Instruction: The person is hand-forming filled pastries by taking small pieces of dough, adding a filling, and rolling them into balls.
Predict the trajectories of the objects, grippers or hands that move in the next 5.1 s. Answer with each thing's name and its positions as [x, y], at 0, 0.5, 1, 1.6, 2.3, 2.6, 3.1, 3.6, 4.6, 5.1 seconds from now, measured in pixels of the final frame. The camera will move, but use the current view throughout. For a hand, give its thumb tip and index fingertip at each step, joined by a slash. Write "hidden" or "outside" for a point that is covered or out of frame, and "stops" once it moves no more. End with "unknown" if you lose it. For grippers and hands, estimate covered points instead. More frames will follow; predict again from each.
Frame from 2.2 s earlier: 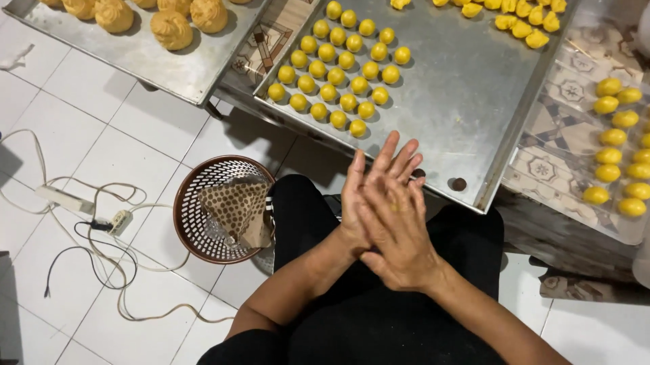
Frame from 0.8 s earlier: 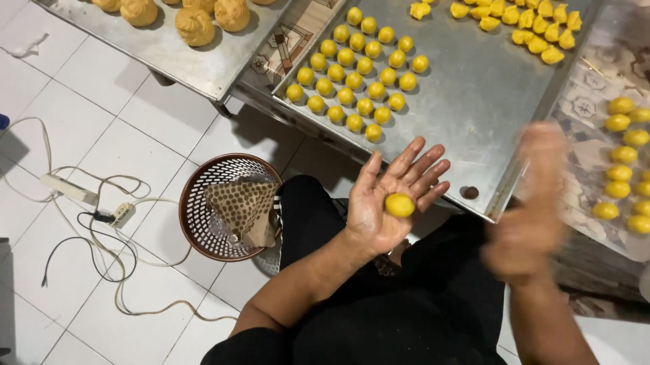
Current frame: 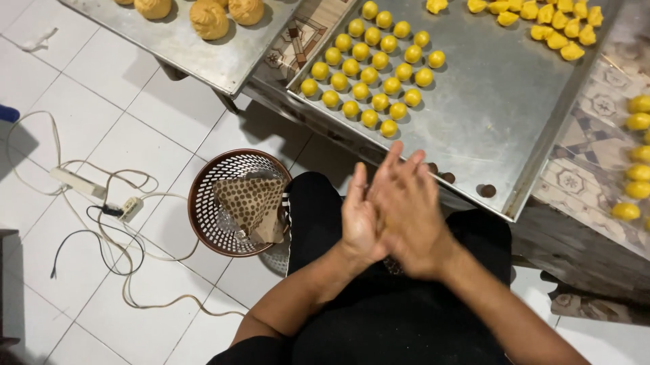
yellow dough ball: hidden hidden hidden hidden [383, 224] [385, 224] [391, 211] [398, 204] hidden hidden
left hand: [354, 165]/[398, 145] [364, 178]/[404, 157] [362, 163]/[405, 146] [345, 163]/[389, 141] [360, 171]/[402, 153] [351, 165]/[396, 143] [360, 158]/[408, 145] [362, 172]/[408, 165] [386, 170]/[433, 163] [363, 169]/[413, 153]
right hand: [386, 233]/[369, 186] [363, 230]/[353, 197] [368, 241]/[365, 195] [371, 257]/[362, 212] [368, 262]/[352, 224] [362, 273]/[352, 231] [383, 242]/[383, 185] [404, 222]/[400, 169] [389, 243]/[385, 189] [371, 257]/[359, 197]

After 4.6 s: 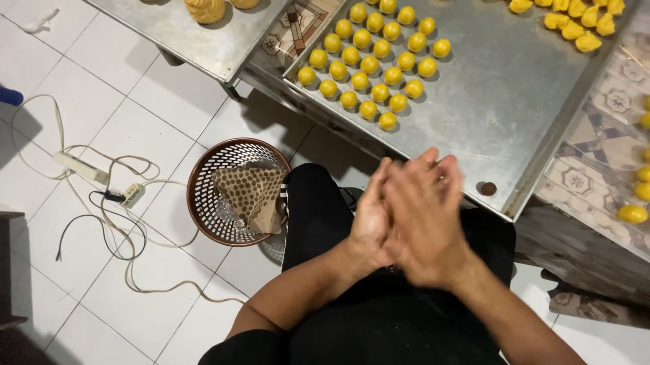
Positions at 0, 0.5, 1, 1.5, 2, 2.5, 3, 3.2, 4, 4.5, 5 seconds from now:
yellow dough ball: hidden hidden [383, 226] [388, 216] [395, 210] [401, 205] [399, 206] [415, 205] hidden hidden [390, 210]
left hand: [387, 163]/[437, 156] [363, 161]/[416, 146] [347, 155]/[400, 133] [355, 162]/[409, 144] [369, 164]/[423, 149] [378, 156]/[425, 149] [359, 155]/[409, 137] [370, 160]/[422, 147] [367, 154]/[419, 143] [372, 165]/[422, 156] [371, 152]/[424, 140]
right hand: [387, 240]/[385, 183] [368, 253]/[358, 191] [371, 284]/[353, 236] [378, 237]/[379, 193] [372, 249]/[357, 199] [453, 220]/[443, 153] [389, 239]/[398, 188] [407, 227]/[426, 168] [370, 259]/[368, 204] [373, 241]/[368, 193] [383, 228]/[384, 178]

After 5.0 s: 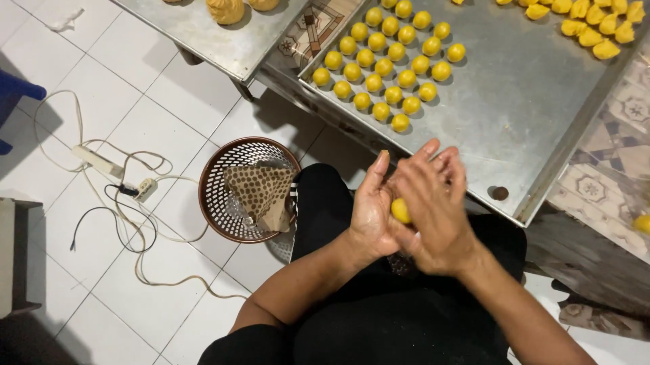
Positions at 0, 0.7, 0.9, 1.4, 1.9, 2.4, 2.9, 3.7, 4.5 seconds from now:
yellow dough ball: [401, 211] [395, 221] [398, 218] [392, 211] [390, 202] [392, 201] [391, 214] [398, 217] [387, 219]
left hand: [384, 153]/[437, 144] [371, 161]/[420, 146] [384, 169]/[431, 159] [366, 155]/[417, 137] [362, 152]/[411, 138] [356, 154]/[409, 138] [372, 167]/[419, 158] [377, 172]/[421, 168] [374, 176]/[422, 172]
right hand: [394, 227]/[397, 178] [380, 275]/[365, 228] [392, 237]/[389, 194] [371, 264]/[361, 216] [414, 240]/[411, 170] [381, 226]/[384, 175] [385, 234]/[384, 188] [395, 232]/[389, 183] [381, 234]/[379, 188]

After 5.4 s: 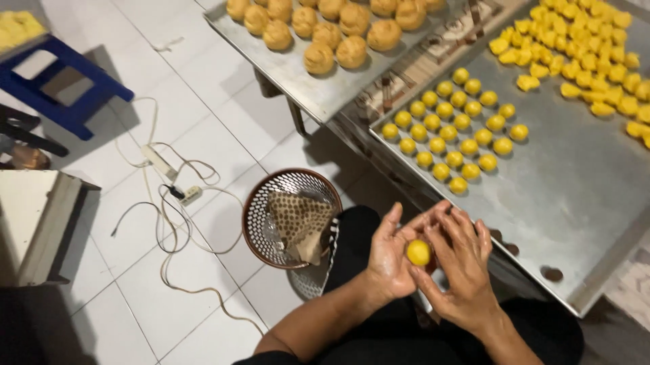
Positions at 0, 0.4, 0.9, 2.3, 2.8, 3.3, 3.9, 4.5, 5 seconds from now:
yellow dough ball: [418, 252] [405, 232] hidden hidden hidden hidden [389, 239] [430, 246] [464, 247]
left hand: [399, 207]/[447, 206] [378, 182]/[426, 170] [382, 192]/[432, 181] [364, 200]/[406, 187] [366, 204]/[400, 192] [351, 193]/[386, 176] [365, 193]/[406, 180] [400, 193]/[449, 182] [449, 203]/[497, 207]
right hand: [414, 270]/[425, 228] [394, 245]/[401, 214] [399, 270]/[401, 226] [383, 274]/[372, 240] [362, 261]/[351, 234] [360, 268]/[347, 242] [376, 250]/[374, 215] [423, 301]/[432, 243] [488, 269]/[514, 226]

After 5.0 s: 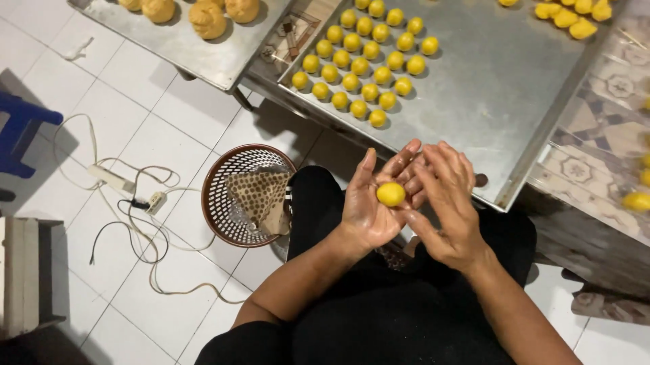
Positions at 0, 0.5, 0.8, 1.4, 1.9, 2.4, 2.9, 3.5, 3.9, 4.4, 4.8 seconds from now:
yellow dough ball: [390, 194] [391, 197] [378, 207] [354, 213] [334, 219] [333, 212] [332, 207] stops
left hand: [367, 153]/[413, 146] [369, 149]/[413, 148] [358, 167]/[395, 164] [335, 169]/[374, 154] [314, 170]/[352, 151] [333, 177]/[370, 165] [309, 173]/[345, 155] [311, 172]/[345, 155] [308, 170]/[339, 150] [306, 173]/[339, 158] [308, 173]/[340, 160]
right hand: [401, 212]/[414, 163] [374, 208]/[387, 184] [371, 222]/[371, 195] [323, 236]/[320, 194] [329, 254]/[319, 202] [325, 240]/[322, 204] [314, 253]/[301, 216] [319, 231]/[307, 199] [311, 254]/[294, 220] [321, 223]/[308, 190] [319, 220]/[304, 186]

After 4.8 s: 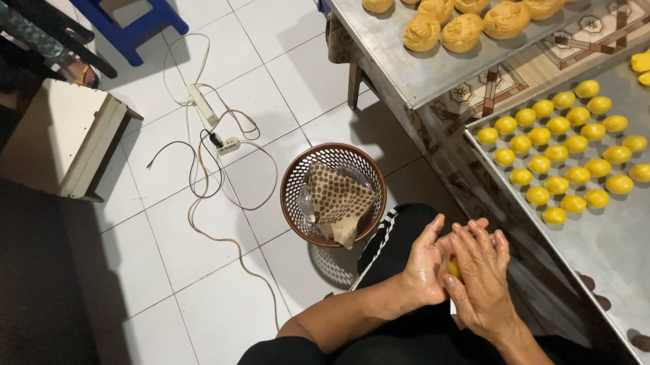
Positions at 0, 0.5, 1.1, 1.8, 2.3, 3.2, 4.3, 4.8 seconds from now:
yellow dough ball: [455, 268] [355, 198] hidden hidden hidden hidden hidden hidden
left hand: [441, 219]/[484, 224] [332, 162]/[358, 146] [434, 217]/[476, 221] [427, 220]/[471, 226] [440, 219]/[480, 226] [434, 212]/[475, 216] [428, 210]/[469, 210] [432, 217]/[470, 220]
right hand: [447, 278]/[450, 236] [455, 276]/[461, 237] [424, 281]/[428, 241] [426, 278]/[428, 243] [437, 273]/[439, 236] [417, 280]/[412, 244] [413, 282]/[407, 245] [428, 259]/[430, 222]

